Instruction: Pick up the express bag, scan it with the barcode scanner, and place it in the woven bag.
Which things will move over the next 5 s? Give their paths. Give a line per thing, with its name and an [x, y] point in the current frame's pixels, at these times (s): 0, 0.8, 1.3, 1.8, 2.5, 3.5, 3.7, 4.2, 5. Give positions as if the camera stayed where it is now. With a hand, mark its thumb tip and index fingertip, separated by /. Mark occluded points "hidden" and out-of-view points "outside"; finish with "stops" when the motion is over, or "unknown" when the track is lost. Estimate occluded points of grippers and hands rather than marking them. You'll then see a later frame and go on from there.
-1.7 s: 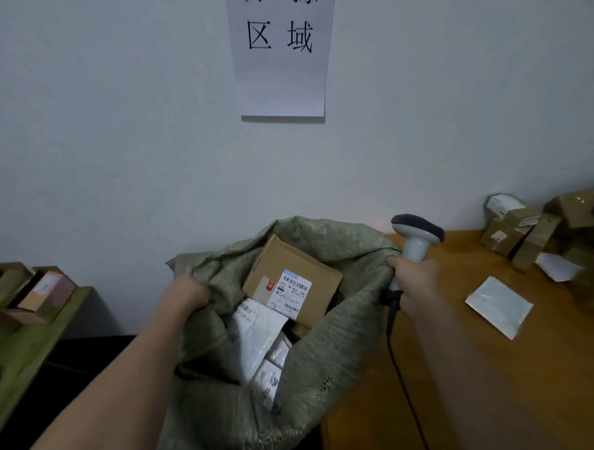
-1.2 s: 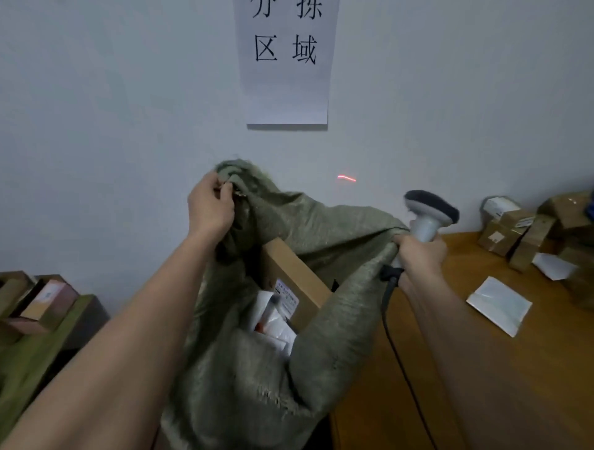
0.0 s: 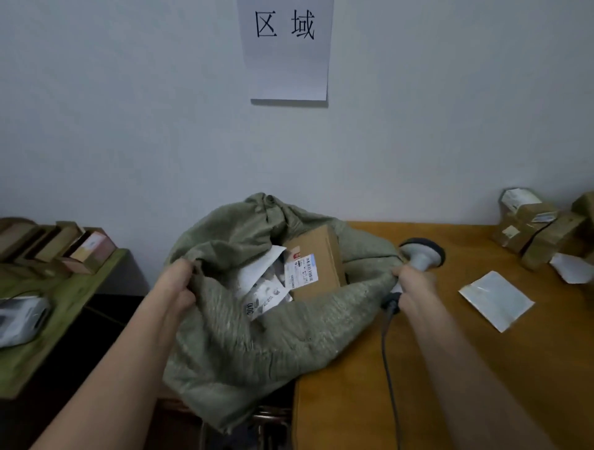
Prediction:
green woven sack: [274, 302] [275, 313] [262, 311] stops
gray corded barcode scanner: [417, 264] [443, 300] [412, 281] [543, 304] outside outside [593, 346] outside outside
small white express bag: [497, 301] [497, 301] [497, 301] [497, 301] [511, 296] [532, 348] [532, 348] [538, 350] [540, 353]
left hand: [203, 261]/[214, 258] [238, 297]/[226, 292] [269, 275]/[270, 270] [372, 284]/[371, 286] [509, 331]/[501, 303] [488, 344]/[476, 325] [517, 357]/[520, 326] [539, 365]/[505, 319] [511, 375]/[508, 377]
right hand: [393, 267]/[404, 275] [423, 308]/[436, 308] [396, 288]/[402, 285] [511, 310]/[519, 303] outside [579, 342]/[578, 332] [576, 354]/[574, 343] outside outside

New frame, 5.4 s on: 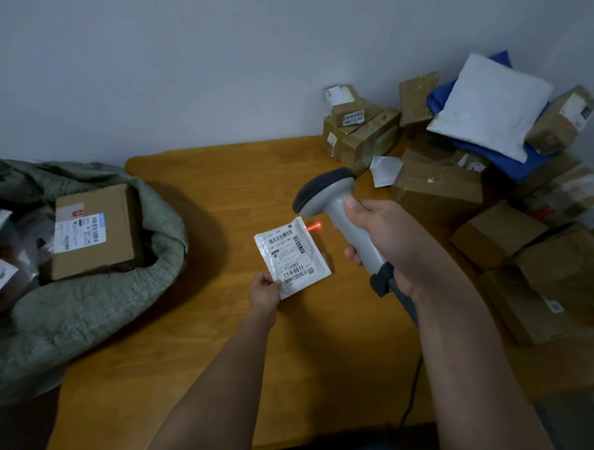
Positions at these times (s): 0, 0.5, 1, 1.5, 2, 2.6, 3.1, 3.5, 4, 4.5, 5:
gray corded barcode scanner: [345, 220] [353, 164] [344, 111] [349, 88] [267, 109] [283, 198] [539, 166] outside [590, 122] outside outside
small white express bag: [292, 257] [274, 213] [251, 176] [246, 163] [215, 178] [44, 237] [99, 229] stops
large white padded express bag: [493, 106] [493, 106] [493, 106] [493, 106] [493, 106] [493, 106] [493, 106] [493, 106] [499, 105] [512, 78] [490, 68]
left hand: [277, 285]/[273, 283] [256, 242]/[251, 241] [233, 210]/[226, 208] [227, 199]/[219, 198] [200, 207]/[197, 208] [126, 230]/[92, 239] [351, 176]/[339, 157] [472, 159]/[472, 128] [460, 143]/[495, 107] [464, 108]/[477, 82] [463, 140]/[458, 126]
right hand: [342, 196]/[333, 223] [351, 130]/[331, 158] [342, 57]/[313, 107] [351, 21]/[317, 88] [263, 51]/[233, 109] [257, 172]/[257, 190] [520, 146]/[509, 151] outside [582, 108]/[578, 111] outside outside

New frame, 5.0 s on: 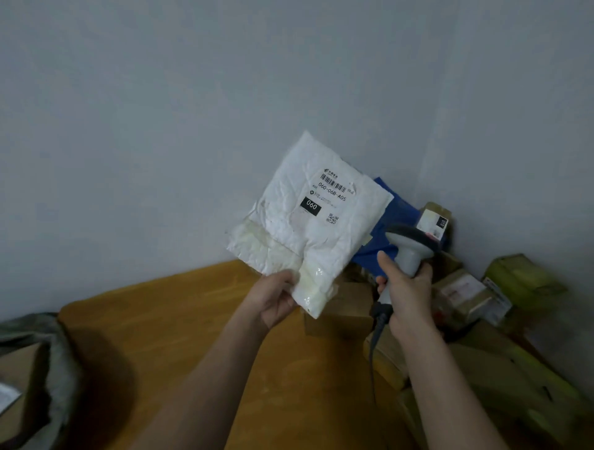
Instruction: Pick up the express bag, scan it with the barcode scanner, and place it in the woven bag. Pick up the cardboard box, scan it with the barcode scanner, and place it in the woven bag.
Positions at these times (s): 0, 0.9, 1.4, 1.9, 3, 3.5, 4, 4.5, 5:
gray corded barcode scanner: [406, 263] [351, 259] [307, 259] [326, 257] [13, 394] [182, 313] [367, 260] [373, 269] [318, 346]
large white padded express bag: [311, 223] [272, 275] [252, 283] [248, 294] outside outside stops
cardboard box with large white label: [342, 310] [342, 310] [342, 310] [342, 310] [342, 310] [342, 310] [336, 305] [313, 314] [255, 383]
left hand: [300, 282]/[304, 266] [234, 305]/[236, 289] [226, 313]/[225, 298] [224, 324]/[222, 310] outside [86, 336]/[60, 331] [314, 316]/[304, 271] [296, 340]/[287, 292] [233, 447]/[222, 378]
right hand: [380, 253]/[404, 247] [331, 261]/[351, 245] [305, 237]/[291, 262] [323, 233]/[305, 254] outside/[6, 392] [160, 304]/[172, 311] [351, 252]/[352, 258] [360, 262]/[358, 265] [302, 349]/[308, 347]

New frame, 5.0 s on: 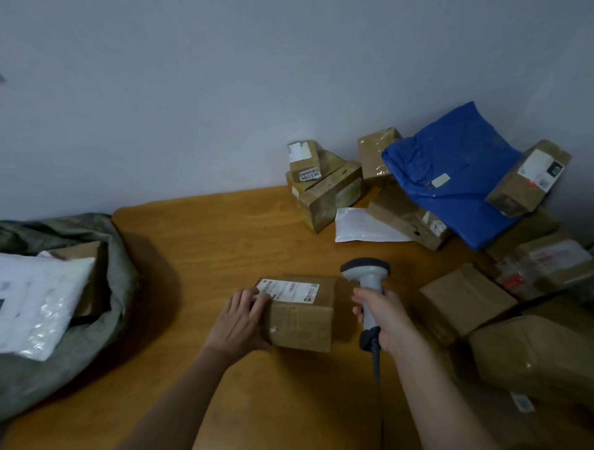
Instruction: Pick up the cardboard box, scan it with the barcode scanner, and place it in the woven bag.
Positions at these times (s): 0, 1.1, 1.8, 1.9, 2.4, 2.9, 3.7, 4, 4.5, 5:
gray corded barcode scanner: [369, 290] [283, 298] [286, 269] [295, 271] [307, 281] [265, 307] outside outside [75, 258] [272, 193]
cardboard box with large white label: [295, 312] [243, 311] [226, 291] [228, 290] [219, 292] [190, 297] [109, 271] [21, 273] [28, 271] [32, 279]
left hand: [272, 364]/[264, 302] [234, 339]/[213, 312] [229, 316]/[192, 294] [231, 317]/[192, 295] [224, 321]/[183, 301] [194, 333]/[151, 309] [84, 306]/[67, 276] [2, 286]/outside [11, 285]/outside [185, 223]/[174, 198]
right hand: [352, 290]/[357, 289] [273, 282]/[279, 288] [269, 243]/[266, 251] [280, 240]/[272, 252] [291, 242]/[279, 260] [236, 266]/[231, 286] outside outside [47, 236]/[74, 254] [252, 180]/[261, 188]

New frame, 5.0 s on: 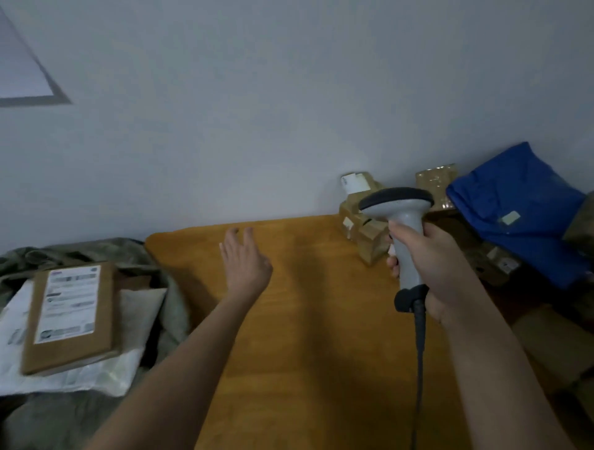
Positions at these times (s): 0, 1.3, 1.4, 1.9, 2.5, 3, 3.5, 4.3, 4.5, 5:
gray corded barcode scanner: [405, 235] [454, 260] [450, 273] [415, 341] [373, 357] outside outside outside outside [208, 438]
small flat cardboard box with barcode sticker: [359, 187] [373, 237] [367, 247] [346, 316] [247, 286] [227, 294] [229, 295] [232, 294] [227, 294] [174, 293]
left hand: [259, 256]/[246, 229] [347, 241]/[360, 242] [336, 254]/[354, 258] [296, 359]/[310, 345] [221, 320]/[220, 315] [200, 333]/[201, 336] [200, 336]/[203, 327] [209, 337]/[211, 330] [201, 334]/[202, 325] [125, 334]/[134, 327]
right hand: [385, 220]/[383, 228] [436, 250]/[446, 246] [425, 260]/[448, 255] [370, 329]/[412, 314] [369, 333]/[356, 335] [434, 434]/[376, 429] outside outside outside [175, 400]/[174, 405]

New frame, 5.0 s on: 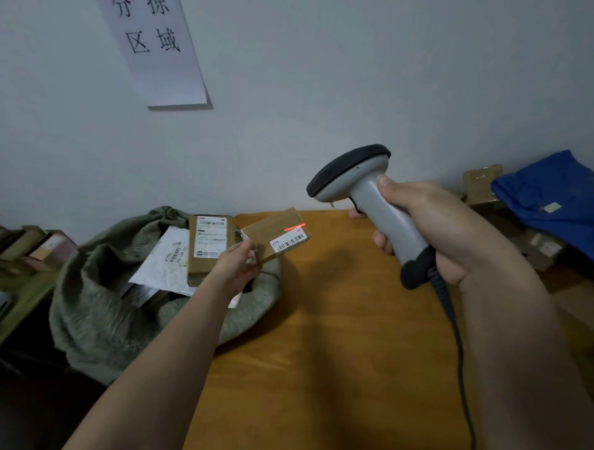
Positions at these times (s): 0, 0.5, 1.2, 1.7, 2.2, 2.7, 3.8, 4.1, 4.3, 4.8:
gray corded barcode scanner: [373, 204] [229, 225] [333, 221] [491, 191] [507, 204] [503, 233] [415, 303] [396, 311] [398, 325] [410, 296]
small flat cardboard box with barcode sticker: [275, 235] [154, 246] [178, 276] stops
long taped cardboard box with 010 label: [443, 208] [443, 208] [443, 208] [443, 208] [437, 212] [415, 252] [354, 317] [345, 322] [348, 321] [351, 317]
left hand: [258, 242]/[259, 243] [151, 249]/[121, 252] [229, 205]/[224, 198] [363, 210]/[356, 202] [431, 220]/[417, 211] [398, 276]/[402, 257] [324, 328]/[320, 332] [345, 338]/[341, 347] [355, 342]/[339, 339] [352, 344]/[343, 340]
right hand: [371, 174]/[353, 199] [212, 216]/[216, 224] [315, 212]/[317, 222] [471, 187]/[469, 195] [490, 201]/[490, 203] [484, 227]/[486, 230] [402, 298]/[403, 300] [383, 309]/[384, 308] [386, 320]/[386, 324] [407, 282]/[402, 292]

